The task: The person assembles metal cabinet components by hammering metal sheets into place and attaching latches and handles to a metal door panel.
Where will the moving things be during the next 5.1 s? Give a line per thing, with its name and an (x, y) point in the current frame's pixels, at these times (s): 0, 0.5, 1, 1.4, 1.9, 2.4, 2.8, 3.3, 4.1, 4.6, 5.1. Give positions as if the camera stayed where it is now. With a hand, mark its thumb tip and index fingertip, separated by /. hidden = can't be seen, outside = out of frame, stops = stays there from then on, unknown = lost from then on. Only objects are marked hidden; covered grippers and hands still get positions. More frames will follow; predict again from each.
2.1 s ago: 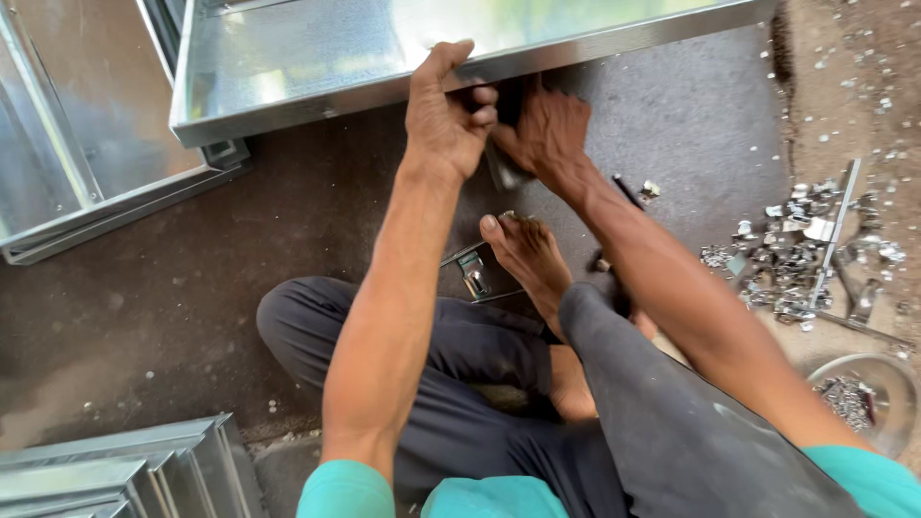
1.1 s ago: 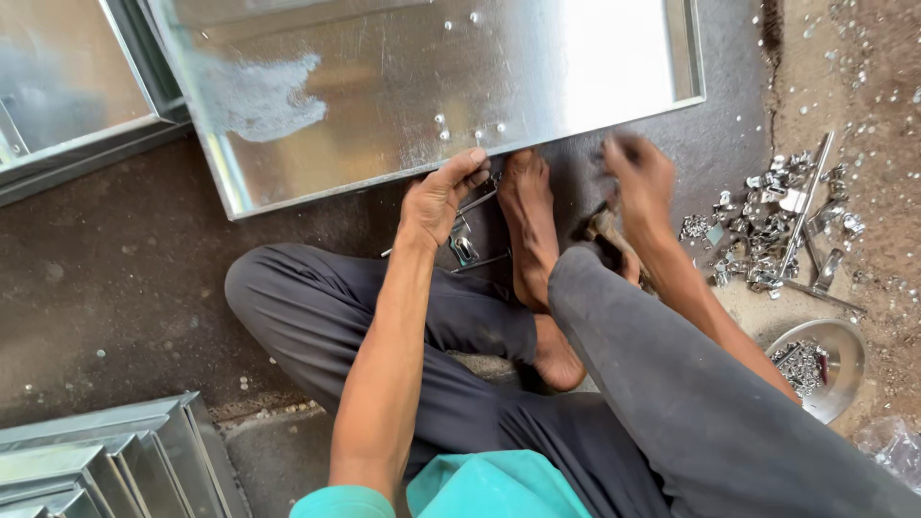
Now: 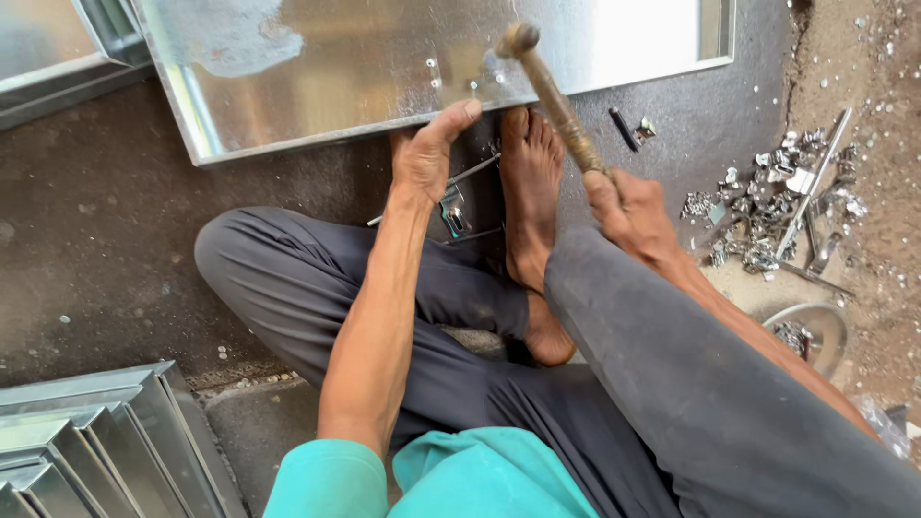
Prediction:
shiny sheet-metal door panel: (439, 58) (449, 47) outside outside outside outside outside outside outside stops
wooden-handled hammer: (558, 112) (594, 85) (644, 46) outside outside (645, 73) (657, 77) (759, 152) (727, 147) stops
small shiny latch bracket: (645, 129) (645, 129) (645, 129) (645, 129) (645, 129) (645, 129) (645, 129) (645, 129) hidden hidden (630, 153)
short black metal punch: (623, 129) (623, 129) (623, 129) (623, 129) (623, 129) (623, 129) (623, 129) (623, 129) hidden hidden (713, 110)
left hand: (474, 112)/(469, 96) (476, 111)/(466, 88) (464, 111)/(462, 93) (499, 48)/(492, 64) (525, 63)/(516, 60) (502, 77)/(466, 38) (500, 72)/(465, 38) (497, 81)/(464, 43) (673, 138)/(700, 125) (642, 130)/(663, 140) (634, 159)/(642, 138)
right hand: (592, 183)/(603, 208) (621, 192)/(622, 204) (632, 149)/(623, 181) (637, 19)/(654, 24) (623, 55)/(645, 60) (639, 178)/(632, 183) (622, 160)/(625, 184) (588, 164)/(594, 165) (739, 197)/(748, 188) (734, 207)/(730, 208) (714, 185)/(711, 186)

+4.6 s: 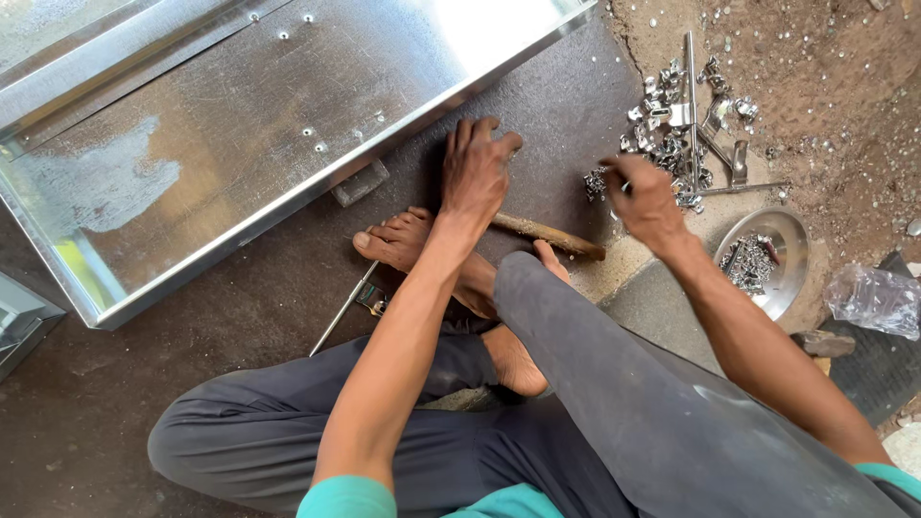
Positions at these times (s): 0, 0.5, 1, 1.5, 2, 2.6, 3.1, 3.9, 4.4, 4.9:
shiny sheet-metal door panel: (259, 108) (259, 108) (259, 108) (259, 108) (259, 108) (259, 108) (259, 108) (69, 128) (90, 112) (147, 120)
small shiny latch bracket: hidden (497, 167) (490, 178) (487, 181) (490, 190) (475, 210) (457, 222) hidden hidden (85, 95)
short black metal punch: hidden (500, 145) (589, 84) stops
left hand: (491, 150)/(514, 147) (495, 181)/(492, 159) (490, 188)/(484, 168) (496, 197)/(487, 174) (496, 201)/(462, 149) (475, 221)/(445, 167) (442, 227)/(421, 180) (34, 131)/(18, 71) (38, 81)/(2, 47) unknown
right hand: (611, 166)/(610, 167) (579, 161)/(580, 160) (505, 180)/(512, 173) (503, 183)/(509, 179) (513, 177)/(507, 173) (493, 200)/(488, 197) (473, 210)/(464, 198) (87, 0)/(72, 9) outside (203, 51)/(192, 45)

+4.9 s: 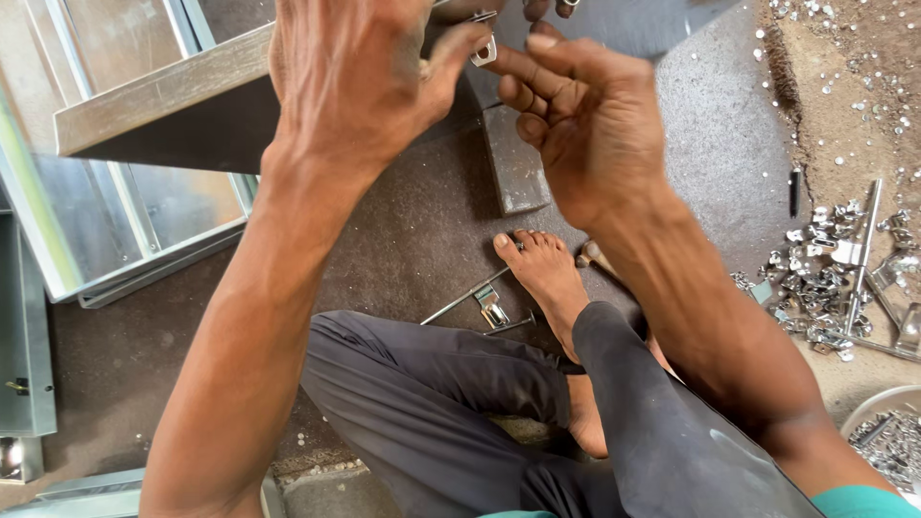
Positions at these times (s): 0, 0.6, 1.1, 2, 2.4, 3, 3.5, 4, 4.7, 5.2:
shiny sheet-metal door panel: (430, 86) (525, 118) (526, 100) (527, 86) (533, 91) (506, 136) (536, 144) (535, 152) (539, 161) (555, 165)
wooden-handled hammer: (597, 259) (597, 259) (597, 259) (597, 259) (597, 259) (597, 259) (625, 270) (663, 274) (564, 219) (800, 312)
right hand: (549, 44)/(534, 39) (631, 133)/(597, 160) (580, 200)/(575, 199) (580, 196)/(576, 197) (575, 159)/(572, 162) (605, 202)/(627, 195) (675, 298)/(691, 291) (699, 336)/(703, 311) (624, 265)/(628, 273) (565, 252)/(570, 235)

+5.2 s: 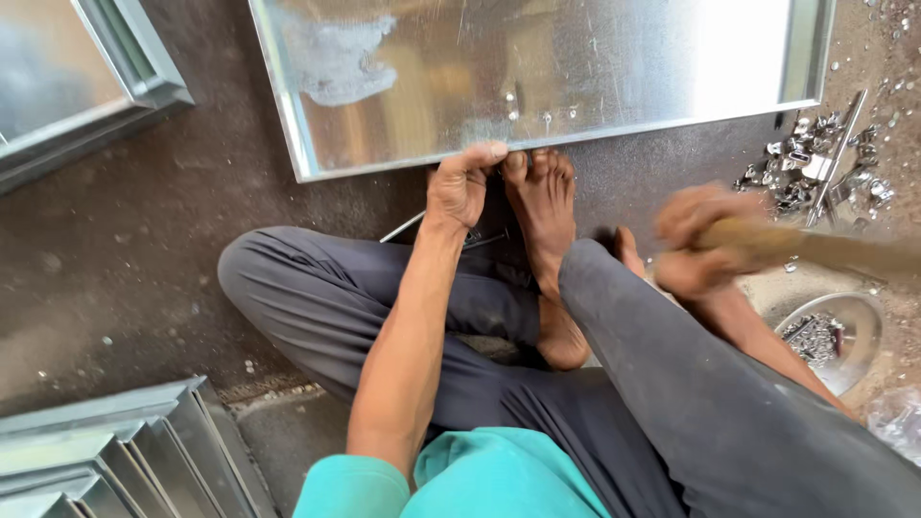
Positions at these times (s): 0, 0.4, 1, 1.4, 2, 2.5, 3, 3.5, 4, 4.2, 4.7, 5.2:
shiny sheet-metal door panel: (540, 69) (533, 22) outside outside outside (529, 43) (532, 40) (529, 25) outside outside outside outside
wooden-handled hammer: (799, 248) (648, 218) (715, 191) (688, 169) (657, 144) (596, 134) (568, 131) (702, 153) (662, 167) (647, 147) (676, 155) (676, 155)
left hand: (486, 143)/(490, 142) (499, 135)/(487, 142) outside/(483, 1) (493, 67)/(507, 73) outside/(312, 24) (357, 71)/(326, 59) (359, 73)/(320, 63) (356, 79)/(313, 77) (359, 72)/(281, 47) (411, 142)/(405, 11) (528, 86)/(547, 20) (455, 177)/(457, 174)
right hand: (537, 176)/(545, 156) (669, 254)/(682, 258) (463, 94)/(475, 63) (592, 85)/(598, 54) (676, 197)/(702, 183) (629, 207)/(627, 204) (486, 141)/(486, 121) (484, 143)/(481, 123) (658, 213)/(669, 223) (653, 201)/(665, 203) (564, 201)/(558, 183) (687, 105)/(650, 72)

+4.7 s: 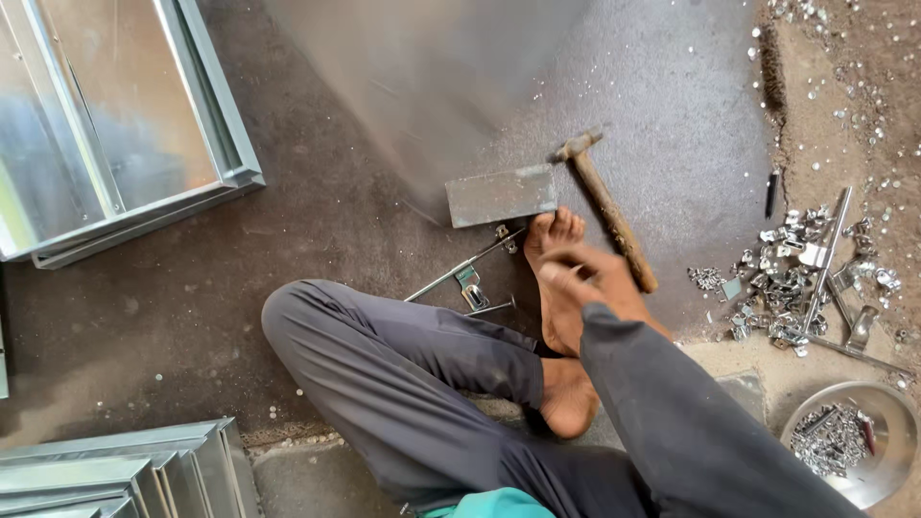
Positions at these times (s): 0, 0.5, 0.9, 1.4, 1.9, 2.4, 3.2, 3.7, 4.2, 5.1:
shiny sheet-metal door panel: (424, 65) (588, 109) (626, 104) (516, 133) stops
sliding bolt rod with hasp: (463, 269) (463, 269) (480, 298) (446, 169) (410, 205) (398, 221) (334, 256) (471, 113) (478, 103) (474, 97)
left hand: (516, 175)/(526, 125) (460, 253)/(462, 250) (515, 298)/(525, 277) (512, 128)/(517, 113) (414, 166)/(414, 150) (426, 168)/(427, 165) (399, 211)/(402, 212) (556, 95)/(557, 100) (550, 61)/(553, 66) (539, 62)/(537, 70)
right hand: (560, 269)/(554, 253) (634, 186)/(609, 160) (658, 143)/(645, 136) (736, 222)/(736, 212) (747, 225)/(747, 227) (718, 242)/(723, 240) (731, 160)/(730, 170) (645, 193)/(658, 196) (632, 191)/(642, 191) (619, 198)/(626, 195)

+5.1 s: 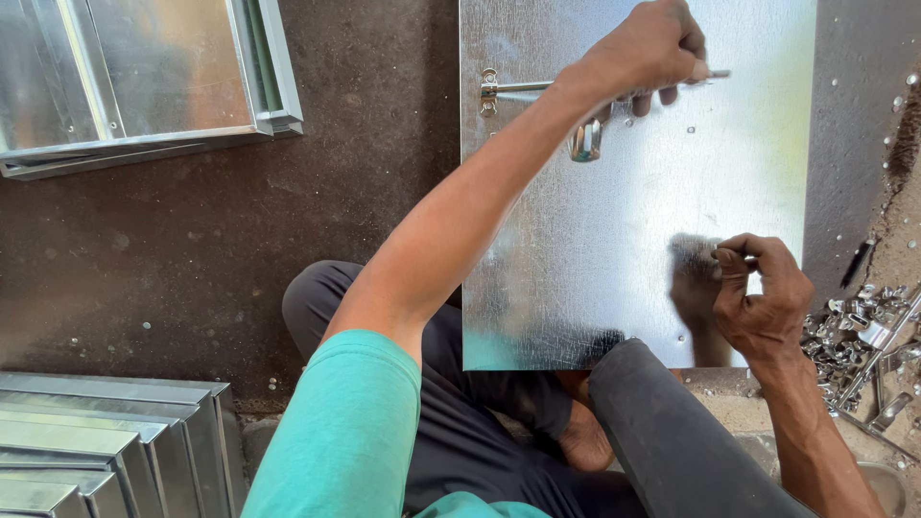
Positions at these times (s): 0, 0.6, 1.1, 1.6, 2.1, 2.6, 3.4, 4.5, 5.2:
shiny sheet-metal door panel: (633, 158) (633, 158) (633, 158) (633, 158) (633, 158) (633, 158) (827, 108) (648, 117) (640, 52)
sliding bolt rod with hasp: (597, 86) (552, 89) (552, 83) (563, 85) (563, 82) (564, 83) outside (659, 278) (621, 195)
left hand: (687, 70)/(680, 78) (600, 94)/(597, 76) (609, 86)/(610, 61) (626, 66)/(631, 27) (609, 85)/(620, 69) (611, 90)/(622, 69) outside (568, 164)/(578, 156) (560, 81)/(591, 75)
right hand: (720, 248)/(727, 247) (641, 59)/(635, 63) (622, 61)/(618, 65) (663, 56)/(660, 53) (630, 96)/(658, 66) (630, 96)/(643, 70) outside (711, 197)/(658, 171) (588, 194)/(635, 151)

